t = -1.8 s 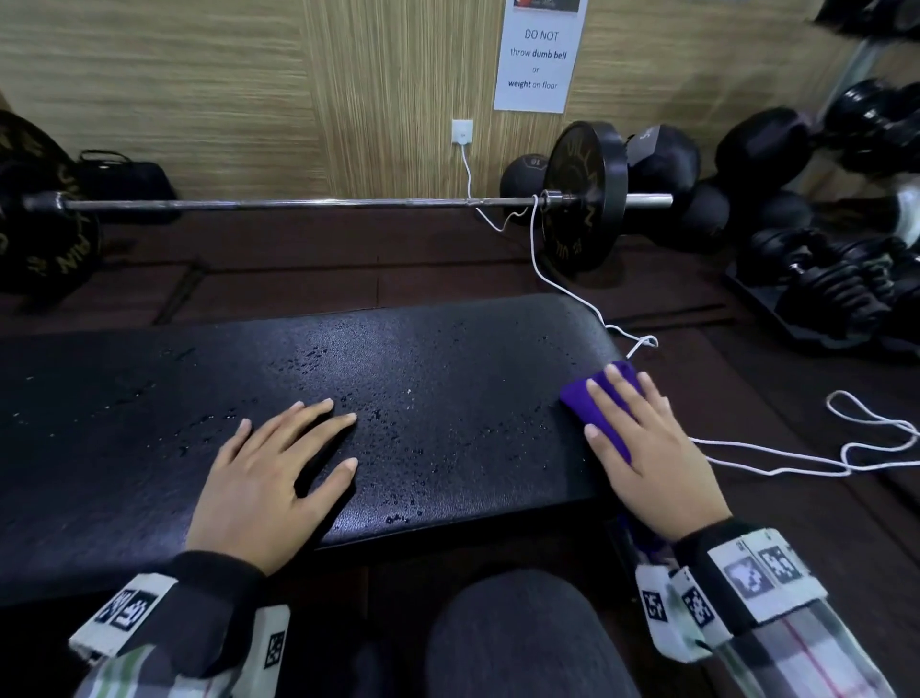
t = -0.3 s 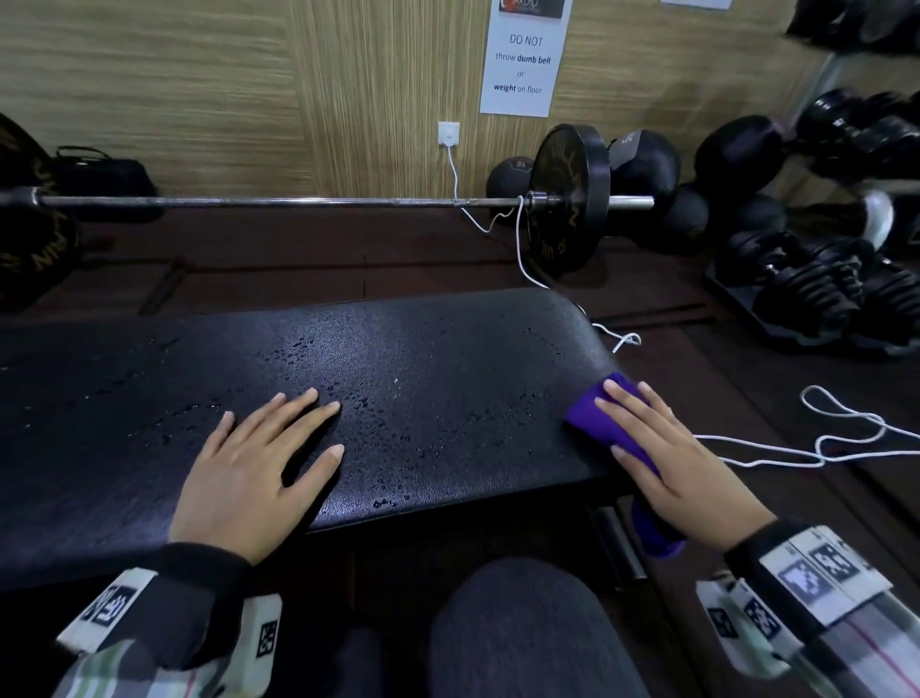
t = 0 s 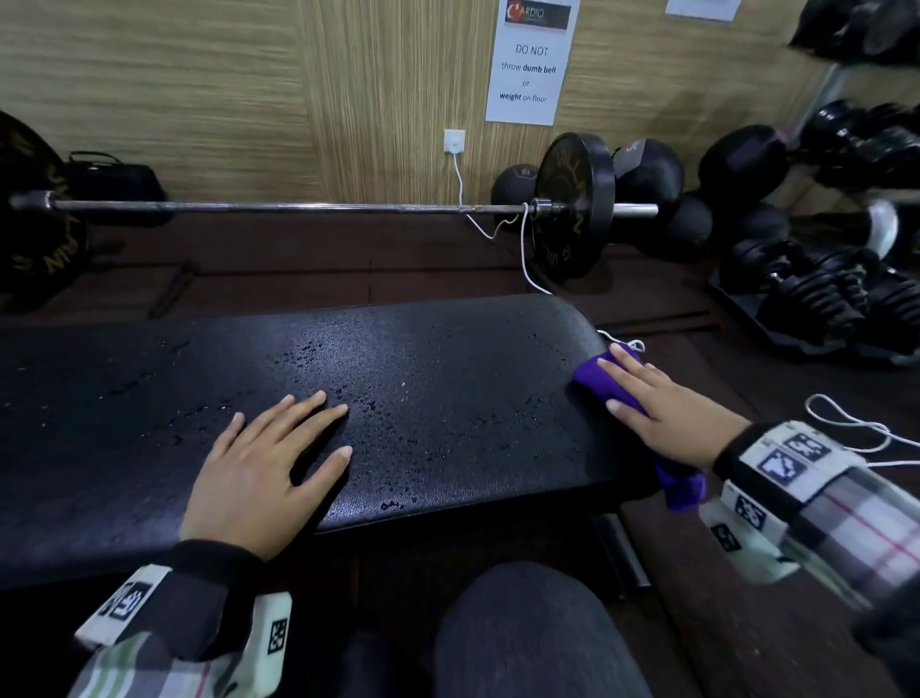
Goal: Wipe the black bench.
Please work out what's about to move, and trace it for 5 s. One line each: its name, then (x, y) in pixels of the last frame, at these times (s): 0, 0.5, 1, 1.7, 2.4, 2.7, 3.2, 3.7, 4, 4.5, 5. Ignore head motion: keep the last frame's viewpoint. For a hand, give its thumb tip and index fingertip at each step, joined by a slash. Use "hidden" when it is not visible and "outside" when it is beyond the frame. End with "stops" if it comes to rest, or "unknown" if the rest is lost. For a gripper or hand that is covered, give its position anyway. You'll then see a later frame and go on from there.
purple cleaning cloth: (618, 391) (580, 411) (620, 404) (602, 399) (621, 413) (595, 356) (597, 357) (576, 353) (571, 334) (585, 330) (527, 318)
right hand: (608, 402)/(598, 354) (582, 426)/(556, 373) (608, 408)/(589, 354) (592, 404)/(579, 354) (601, 395)/(608, 347) (574, 322)/(589, 291) (584, 351)/(567, 309) (572, 355)/(548, 314) (558, 325)/(545, 284) (575, 324)/(567, 284) (527, 322)/(500, 286)

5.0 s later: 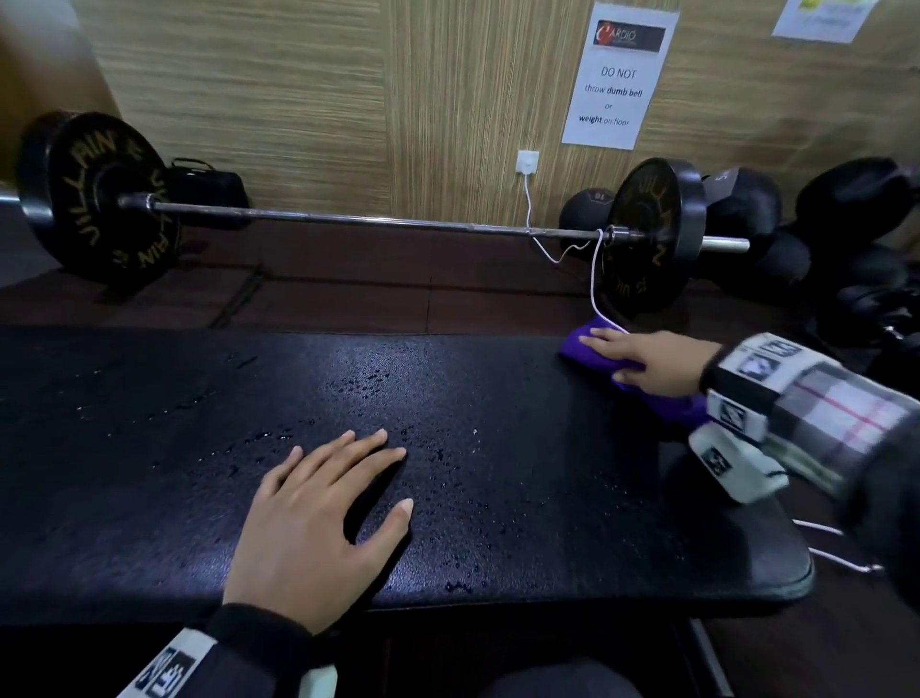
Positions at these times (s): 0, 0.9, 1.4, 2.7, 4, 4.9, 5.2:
purple cleaning cloth: (615, 366) (654, 357) (644, 377) (580, 382) (568, 448) (592, 427) (558, 515)
left hand: (406, 510)/(406, 462) (407, 507)/(408, 461) (407, 505)/(396, 452) (404, 514)/(390, 457) (388, 497)/(357, 435) (389, 486)/(354, 426) (388, 489)/(354, 431)
right hand: (616, 371)/(585, 326) (654, 362)/(631, 313) (652, 390)/(616, 338) (562, 393)/(541, 355) (571, 486)/(529, 429) (586, 452)/(563, 405) (568, 583)/(503, 499)

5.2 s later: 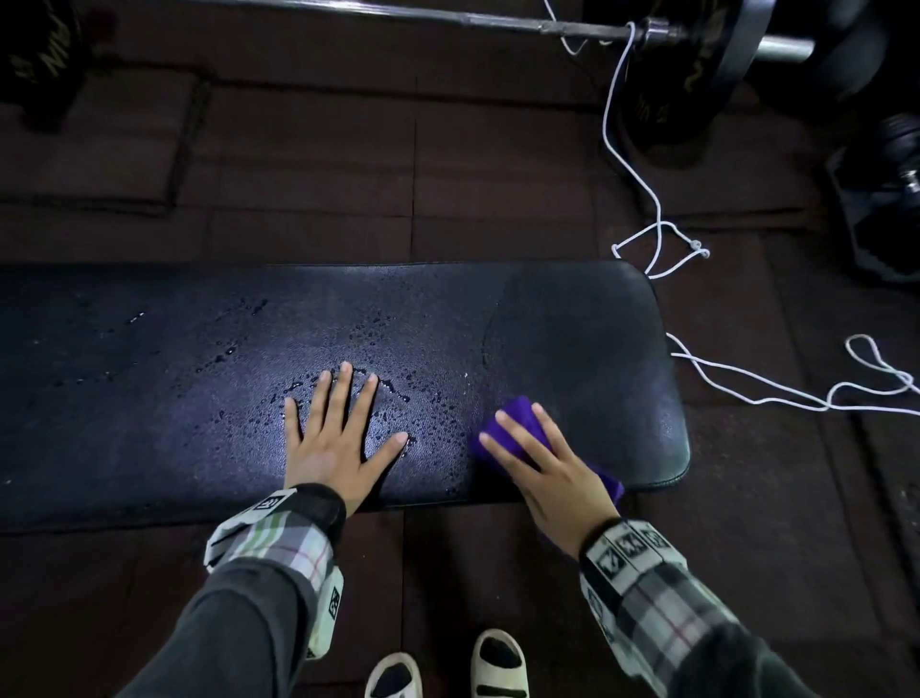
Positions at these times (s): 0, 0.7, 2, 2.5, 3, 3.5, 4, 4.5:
purple cleaning cloth: (523, 442) (522, 464) (526, 324) (501, 283) (510, 297) (469, 310) (463, 292) (497, 290)
left hand: (401, 430)/(367, 375) (399, 434)/(366, 374) (277, 378)/(249, 331) (270, 373)/(242, 332) stops
right hand: (524, 482)/(485, 434) (537, 508)/(488, 462) (517, 329)/(517, 284) (489, 276)/(487, 241) (502, 309)/(484, 272) (469, 337)/(440, 298) (458, 312)/(432, 273) (498, 307)/(478, 261)

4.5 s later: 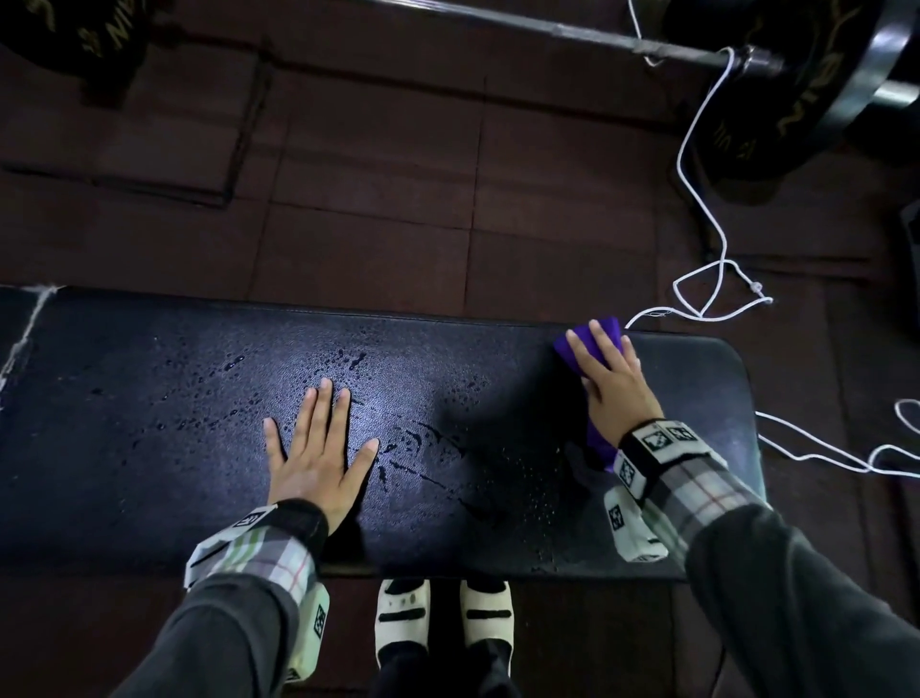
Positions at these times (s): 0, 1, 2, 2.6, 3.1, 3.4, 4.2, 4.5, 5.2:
purple cleaning cloth: (594, 363) (562, 430) (599, 425) (592, 444) (571, 496) (597, 462) (580, 501) (569, 560) (558, 387)
left hand: (373, 439)/(340, 386) (374, 441)/(342, 387) (374, 441)/(341, 387) (373, 443)/(342, 388) (373, 441)/(344, 387) (374, 444)/(341, 387) (374, 446)/(342, 388) (374, 446)/(342, 389) (323, 452)/(308, 394)
right hand: (592, 380)/(576, 331) (578, 469)/(529, 422) (604, 459)/(564, 402) (594, 478)/(562, 425) (576, 547)/(539, 487) (590, 495)/(575, 440) (580, 548)/(548, 492) (591, 617)/(528, 575) (554, 392)/(539, 348)

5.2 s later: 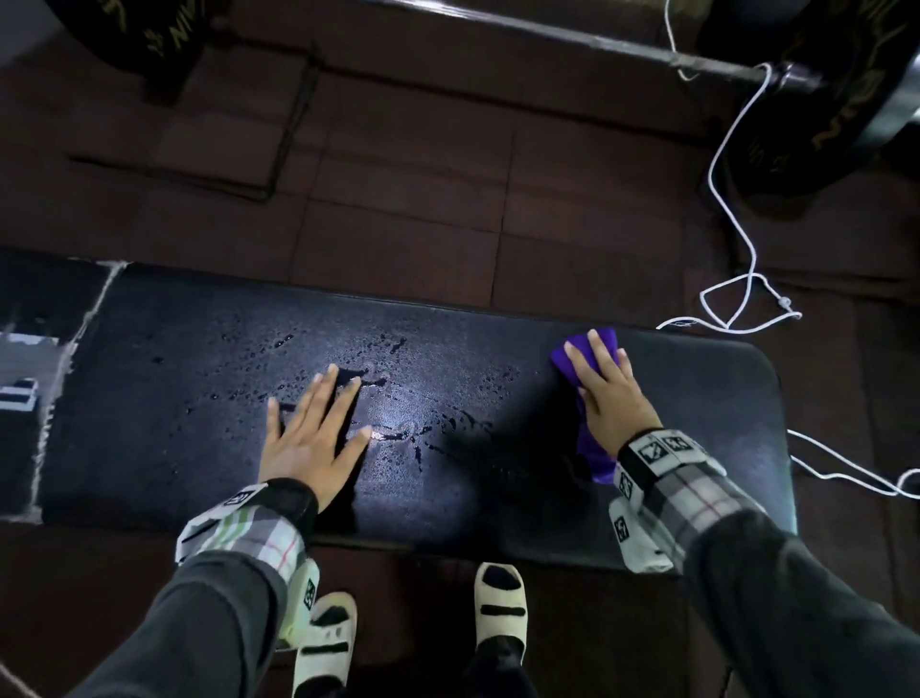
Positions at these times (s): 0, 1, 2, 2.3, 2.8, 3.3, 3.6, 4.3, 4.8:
purple cleaning cloth: (589, 381) (566, 358) (514, 381) (557, 381) (524, 438) (506, 421) (552, 417) (545, 444) (536, 484)
left hand: (366, 427)/(352, 373) (265, 427)/(259, 378) (256, 445)/(253, 382) stops
right hand: (586, 387)/(573, 343) (561, 354)/(551, 304) (512, 378)/(473, 332) (556, 378)/(533, 323) (529, 436)/(478, 405) (500, 432)/(465, 379) (550, 423)/(516, 370) (549, 451)/(501, 403) (543, 491)/(490, 458)

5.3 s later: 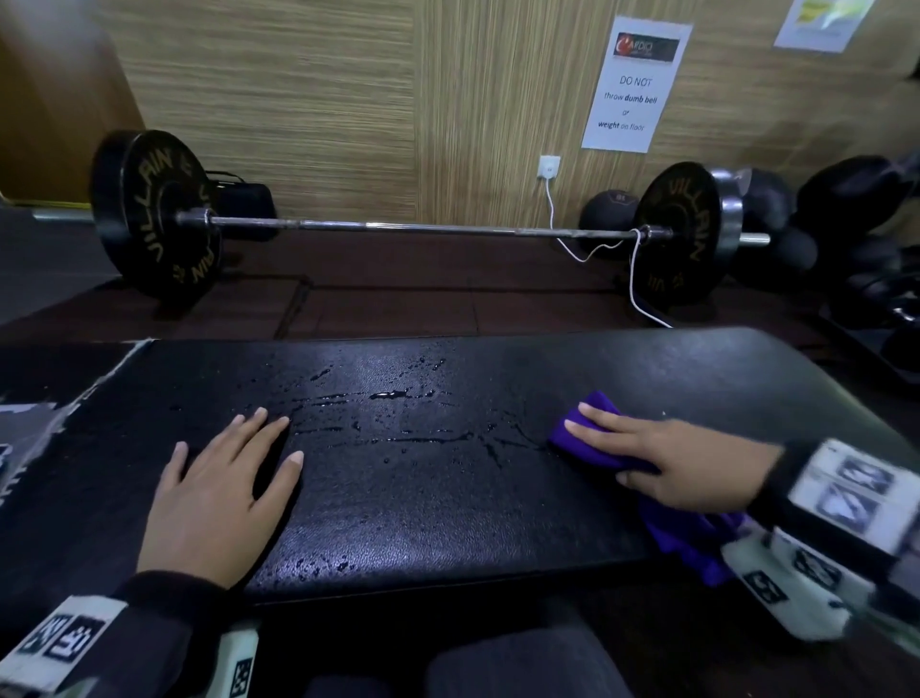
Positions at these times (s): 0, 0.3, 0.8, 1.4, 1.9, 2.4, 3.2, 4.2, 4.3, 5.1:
purple cleaning cloth: (618, 458) (667, 494) (608, 520) (587, 512) (611, 474) (630, 486) (580, 470) (496, 529) (525, 533) (554, 431)
left hand: (297, 461)/(288, 421) (296, 461)/(287, 423) (295, 463)/(285, 422) (295, 463)/(286, 422) (296, 463)/(285, 425) (290, 479)/(281, 440) (286, 488)/(281, 445) stops
right hand: (613, 470)/(561, 412) (661, 537)/(630, 467) (613, 564)/(578, 507) (585, 555)/(555, 499) (592, 500)/(573, 452) (621, 511)/(601, 460) (576, 501)/(548, 454) (510, 585)/(456, 523) (559, 594)/(485, 537) (531, 424)/(508, 362)

